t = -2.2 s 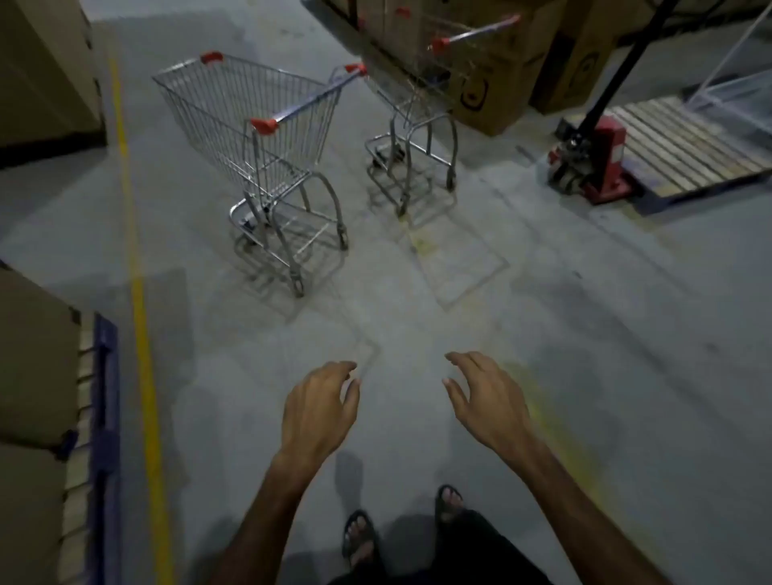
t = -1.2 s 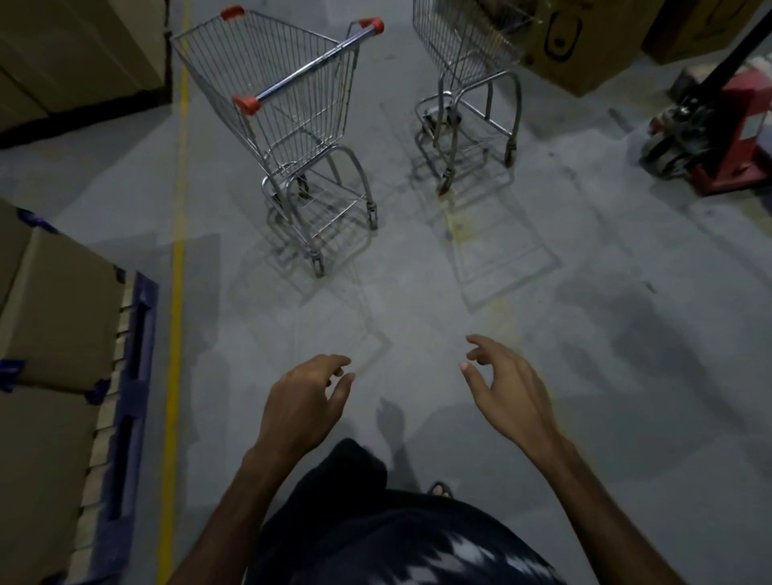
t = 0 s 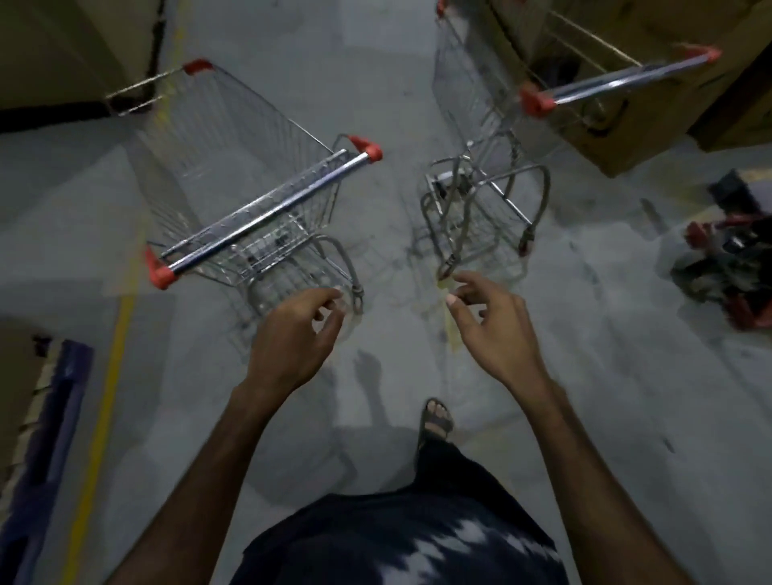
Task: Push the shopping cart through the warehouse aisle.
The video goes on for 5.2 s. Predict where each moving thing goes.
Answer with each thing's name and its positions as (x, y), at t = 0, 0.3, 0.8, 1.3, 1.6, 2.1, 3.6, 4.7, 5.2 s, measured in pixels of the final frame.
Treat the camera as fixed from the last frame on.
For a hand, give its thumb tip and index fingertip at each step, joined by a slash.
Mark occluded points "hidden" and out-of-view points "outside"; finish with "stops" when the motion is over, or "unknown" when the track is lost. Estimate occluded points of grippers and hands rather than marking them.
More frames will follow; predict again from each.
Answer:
wire shopping cart with one red front corner: (241, 187) (241, 187) (242, 191) (236, 191) (204, 202) (144, 256) outside outside outside
left hand: (339, 308)/(338, 298) (309, 255)/(303, 250) (255, 207)/(235, 242) (252, 208)/(219, 259) (256, 197)/(239, 250) (248, 195)/(257, 258) outside outside unknown
right hand: (449, 297)/(452, 277) (396, 220)/(392, 205) (311, 189)/(329, 190) (305, 186)/(333, 178) (300, 166)/(319, 154) (269, 162)/(272, 155) (136, 571)/(101, 520) outside unknown

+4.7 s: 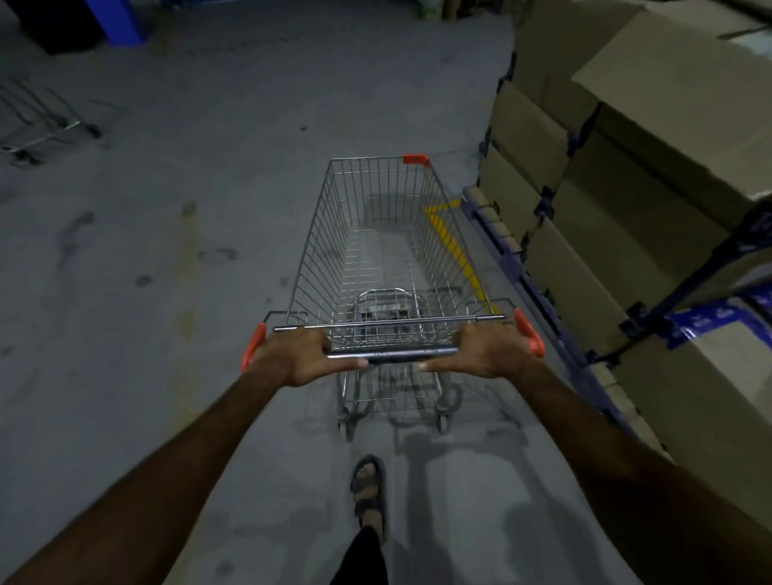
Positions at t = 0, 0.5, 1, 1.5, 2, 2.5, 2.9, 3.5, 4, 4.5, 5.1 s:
wire shopping cart with one red front corner: (388, 271) (364, 164) (374, 101) (374, 58) (365, 23) outside outside outside outside outside outside
left hand: (367, 358)/(319, 370) (359, 224)/(323, 249) (364, 141)/(342, 162) (368, 89)/(344, 113) (364, 45)/(348, 70) (367, 21)/(353, 41) outside/(358, 20) outside outside outside outside
right hand: (419, 369)/(468, 361) (396, 232)/(436, 236) (393, 147)/(420, 162) (391, 91)/(410, 110) (383, 52)/(405, 67) (383, 21)/(401, 31) (386, 4)/(400, 18) outside outside outside outside

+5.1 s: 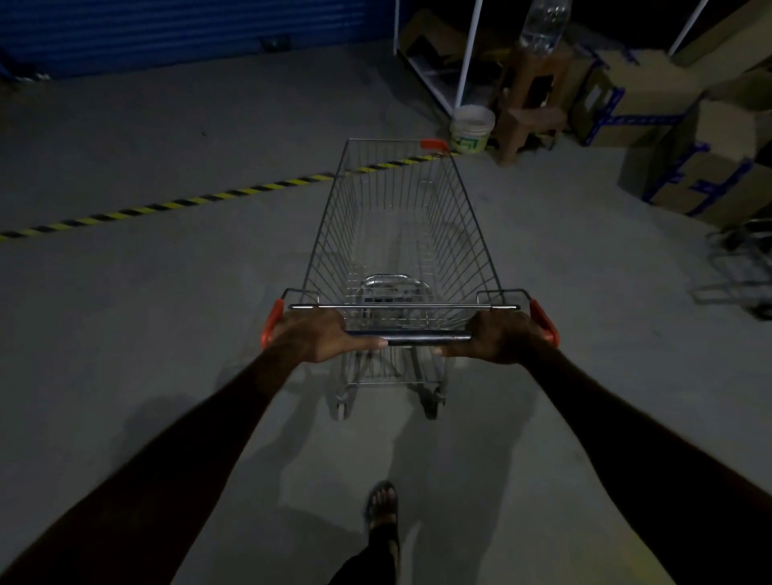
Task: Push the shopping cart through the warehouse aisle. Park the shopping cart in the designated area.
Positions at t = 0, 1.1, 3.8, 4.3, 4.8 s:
wire shopping cart with one red front corner: (396, 253) (399, 74) outside outside outside
left hand: (395, 338)/(356, 328) (398, 98)/(371, 121) outside (414, 18)/(413, 10) (468, 13)/(459, 11)
right hand: (431, 351)/(459, 335) (422, 104)/(441, 121) outside/(449, 1) (447, 6)/(455, 5) (494, 4)/(493, 15)

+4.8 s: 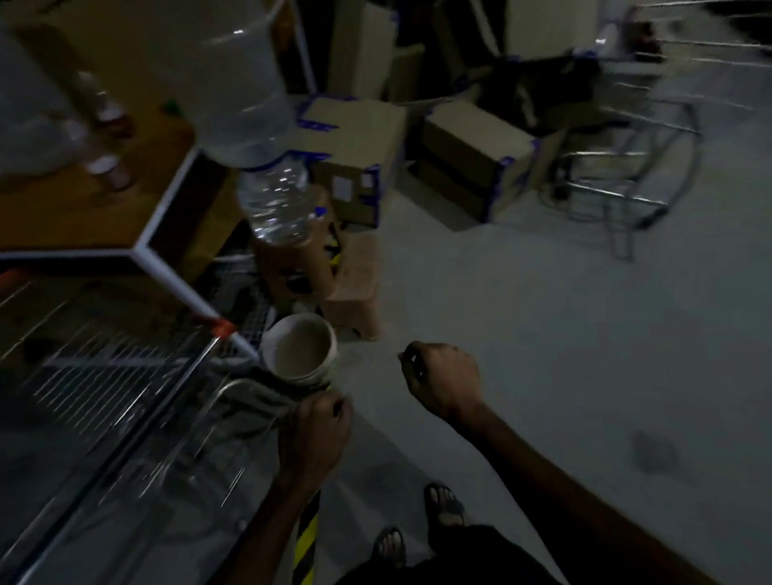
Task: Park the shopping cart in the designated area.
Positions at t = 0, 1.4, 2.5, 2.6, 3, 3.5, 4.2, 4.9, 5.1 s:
left hand: (343, 401)/(330, 424) (683, 343)/(661, 343) outside outside outside outside outside outside outside
right hand: (402, 352)/(411, 360) outside outside outside outside outside outside outside outside

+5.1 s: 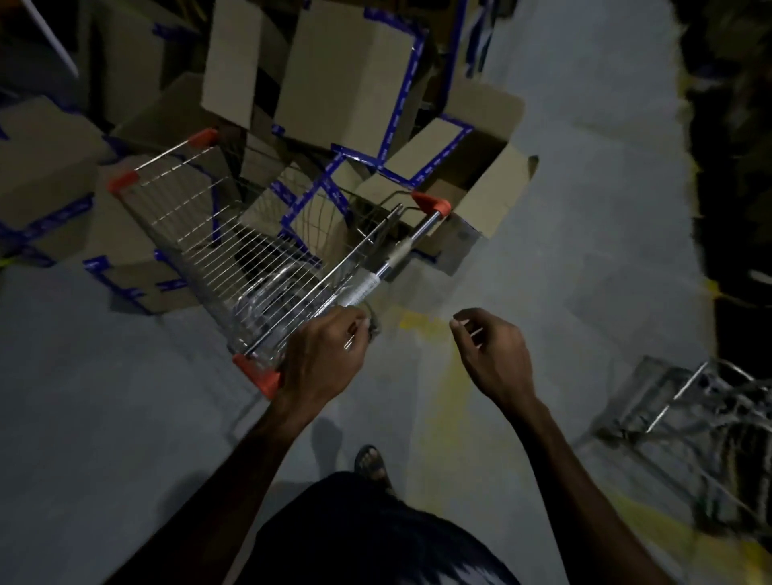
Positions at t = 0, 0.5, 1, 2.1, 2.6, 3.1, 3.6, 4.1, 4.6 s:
wire shopping cart with labelled handle and two red front corners: (275, 256) (270, 256) (264, 280) outside outside outside outside outside hidden
left hand: (360, 322)/(363, 322) (339, 292)/(336, 293) (361, 341)/(327, 387) outside outside outside unknown
right hand: (453, 319)/(453, 320) (401, 251)/(404, 243) (407, 308)/(422, 281) (284, 575)/(290, 502) outside outside unknown

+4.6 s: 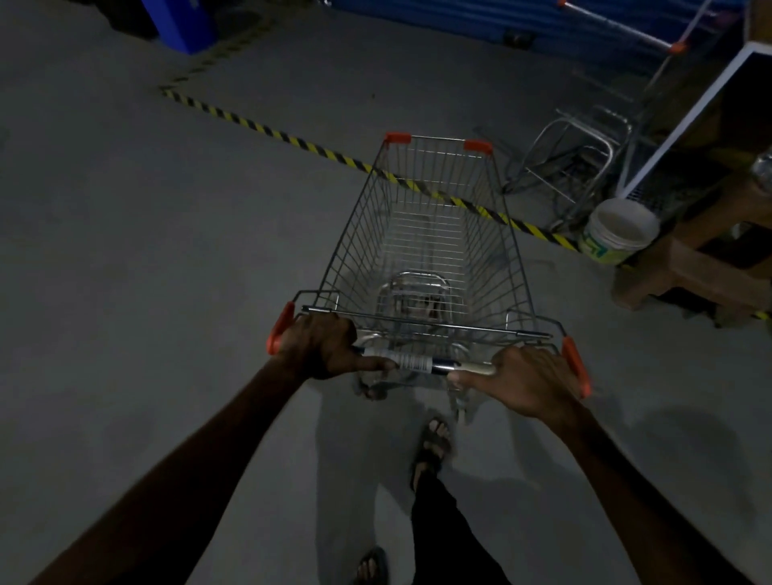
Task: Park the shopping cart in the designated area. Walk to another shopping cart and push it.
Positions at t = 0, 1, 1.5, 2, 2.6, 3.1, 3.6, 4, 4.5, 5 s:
wire shopping cart with labelled handle and two red front corners: (425, 259) (450, 77) (462, 38) (485, 5) outside outside outside outside outside hidden
left hand: (395, 360)/(340, 358) (434, 97)/(401, 116) (449, 43)/(422, 63) (474, 0)/(447, 19) outside outside outside outside (431, 16)/(422, 24) (439, 58)/(434, 69)
right hand: (448, 370)/(506, 388) (463, 99)/(492, 118) (477, 38)/(493, 68) (496, 3)/(510, 30) outside outside outside outside outside/(435, 3) (419, 39)/(419, 37)

